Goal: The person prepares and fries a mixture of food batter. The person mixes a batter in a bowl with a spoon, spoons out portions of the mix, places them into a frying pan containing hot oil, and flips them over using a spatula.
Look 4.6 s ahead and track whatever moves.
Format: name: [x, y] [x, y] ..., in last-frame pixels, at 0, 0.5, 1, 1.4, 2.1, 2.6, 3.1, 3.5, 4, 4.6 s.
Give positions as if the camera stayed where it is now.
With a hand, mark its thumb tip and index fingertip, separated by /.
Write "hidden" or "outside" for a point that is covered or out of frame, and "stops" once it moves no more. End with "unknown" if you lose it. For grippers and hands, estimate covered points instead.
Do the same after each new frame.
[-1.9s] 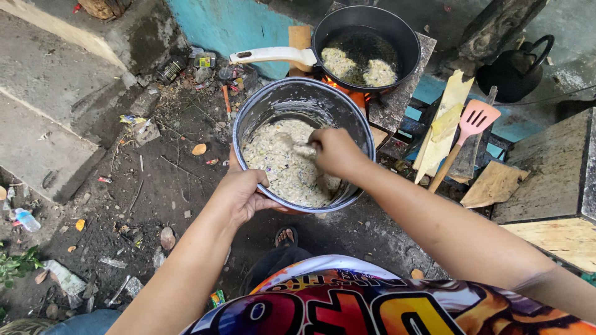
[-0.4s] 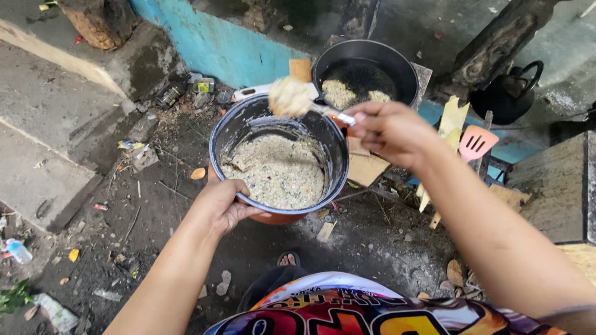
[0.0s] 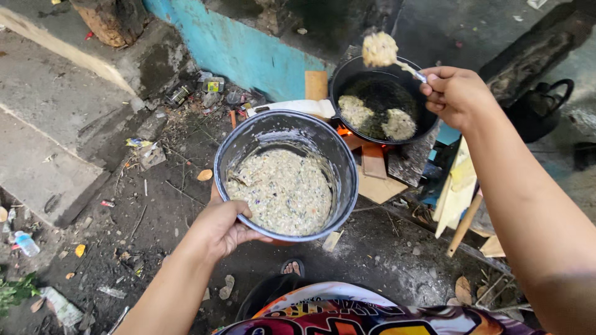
metal spoon: [399, 63] [391, 78] [393, 69] [398, 70] [395, 82] [388, 81] [387, 84] [382, 81] [381, 78] [391, 81]
round batter fritter: [379, 50] [377, 76] [380, 68] [378, 81] [380, 83] [372, 85] [370, 85] [368, 85] stops
right hand: [430, 76]/[421, 74] [412, 87]/[407, 82] [416, 81]/[412, 76] [418, 84]/[415, 79] [414, 87]/[410, 81] [415, 84]/[410, 80] [409, 90]/[401, 83] [400, 94]/[392, 83] [402, 92]/[393, 80] [417, 93]/[407, 88]

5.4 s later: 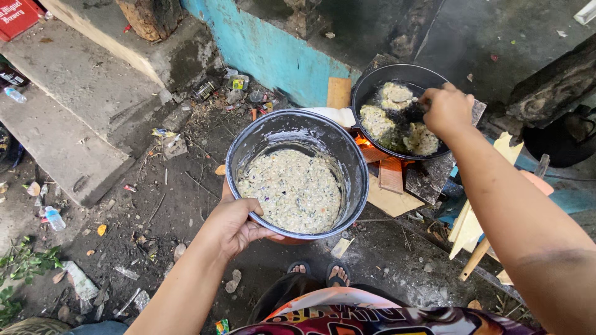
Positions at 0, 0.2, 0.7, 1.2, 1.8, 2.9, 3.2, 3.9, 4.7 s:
metal spoon: [413, 100] [413, 95] [407, 106] [402, 95] [415, 88] [426, 92] [356, 122] [303, 163] [295, 154]
left hand: [261, 208]/[244, 176] [259, 209]/[240, 176] [259, 212]/[239, 175] [259, 211]/[240, 177] [260, 211]/[242, 176] [256, 214]/[236, 177] [256, 214]/[237, 175] [256, 217]/[238, 167] [253, 207]/[230, 157]
right hand: [430, 110]/[422, 103] [433, 107]/[425, 100] [418, 110]/[411, 104] [419, 109]/[412, 100] [437, 99]/[437, 93] [448, 102]/[445, 102] [393, 132]/[386, 128] [318, 168]/[317, 162] [322, 159]/[320, 156]

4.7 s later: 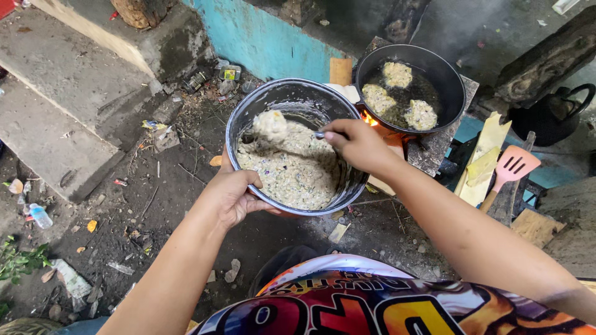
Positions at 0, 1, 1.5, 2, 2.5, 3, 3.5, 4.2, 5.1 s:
metal spoon: [298, 132] [455, 75] [449, 89] [449, 85] [453, 84] [443, 85] [442, 91] [443, 93] [442, 84]
round batter fritter: [270, 126] [436, 66] [433, 85] [429, 86] [424, 88] stops
left hand: [260, 183]/[234, 137] [261, 183]/[244, 155] [261, 183]/[236, 149] [262, 182]/[238, 149] [262, 182]/[238, 147] [263, 182]/[243, 148] stops
right hand: [325, 136]/[322, 134] [474, 88]/[478, 86] [473, 102]/[471, 102] [474, 96]/[474, 99] [477, 101]/[474, 102] [466, 96]/[465, 97] [468, 104]/[466, 100] [469, 99]/[468, 102] [463, 95]/[461, 91]

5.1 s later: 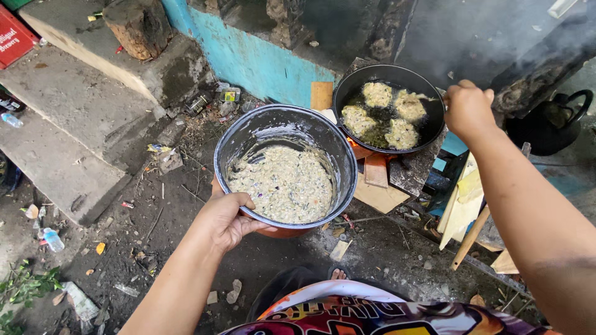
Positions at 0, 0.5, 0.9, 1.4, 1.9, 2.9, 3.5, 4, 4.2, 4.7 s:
metal spoon: [429, 100] [431, 109] [436, 95] [438, 104] [437, 110] [424, 102] [421, 103] [422, 106] [428, 114] [438, 109]
right hand: [451, 110]/[448, 107] [459, 114]/[454, 113] [460, 106]/[457, 104] [469, 108]/[467, 107] [470, 114]/[468, 117] [443, 106]/[441, 108] [442, 108]/[440, 107] [446, 111]/[443, 110] [451, 117]/[451, 118] [461, 113]/[459, 113]

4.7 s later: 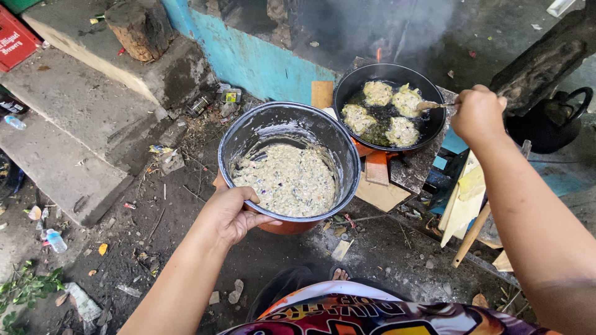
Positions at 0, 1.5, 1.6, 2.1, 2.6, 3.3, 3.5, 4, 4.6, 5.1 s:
orange metal pot of batter: [289, 167] [290, 171] [290, 171] [287, 169] [287, 171] [298, 171] [311, 183] [392, 218] [456, 247] [418, 232]
metal spoon: [438, 105] [403, 86] [409, 84] [422, 93] [433, 86] [372, 125] [336, 197] [428, 271] [569, 317] [456, 266]
left hand: [256, 194]/[238, 168] [258, 204]/[235, 170] [257, 204]/[234, 171] [257, 202]/[230, 166] [255, 203]/[235, 171] [258, 213]/[241, 171] [270, 227]/[253, 176] [367, 286]/[347, 223] outside/[430, 254] [401, 293]/[378, 224]
right hand: [461, 109]/[459, 108] [427, 89]/[424, 89] [434, 88]/[431, 86] [444, 98]/[441, 93] [459, 93]/[454, 90] [417, 136]/[414, 132] [366, 195]/[359, 189] [460, 283]/[451, 274] outside [482, 278]/[480, 274]

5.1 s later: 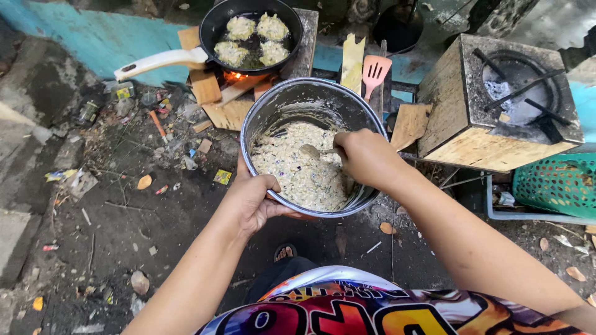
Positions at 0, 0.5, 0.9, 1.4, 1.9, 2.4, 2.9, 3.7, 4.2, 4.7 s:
orange metal pot of batter: [314, 148] [337, 124] [444, 85] [521, 62] [515, 71] [547, 72] stops
metal spoon: [320, 152] [345, 121] [478, 82] [595, 55] [580, 73] hidden hidden hidden hidden hidden
pink slotted spatula with wooden handle: [368, 95] [368, 95] [368, 95] [368, 95] [368, 95] [368, 95] [396, 96] [285, 15] [252, 32] [257, 0]
left hand: [277, 187]/[250, 142] [288, 144]/[278, 101] [410, 86]/[406, 51] [517, 60]/[502, 24] [520, 66]/[502, 35] [428, 88]/[433, 92] [307, 104]/[327, 117] [161, 92]/[172, 95] [98, 63]/[106, 63] [108, 78]/[110, 71]
right hand: [339, 151]/[340, 151] [373, 125]/[372, 119] [527, 81]/[532, 79] outside outside [486, 94]/[479, 85] [381, 144]/[379, 149] [343, 66]/[345, 51] [317, 71]/[320, 63] [317, 37]/[315, 22]

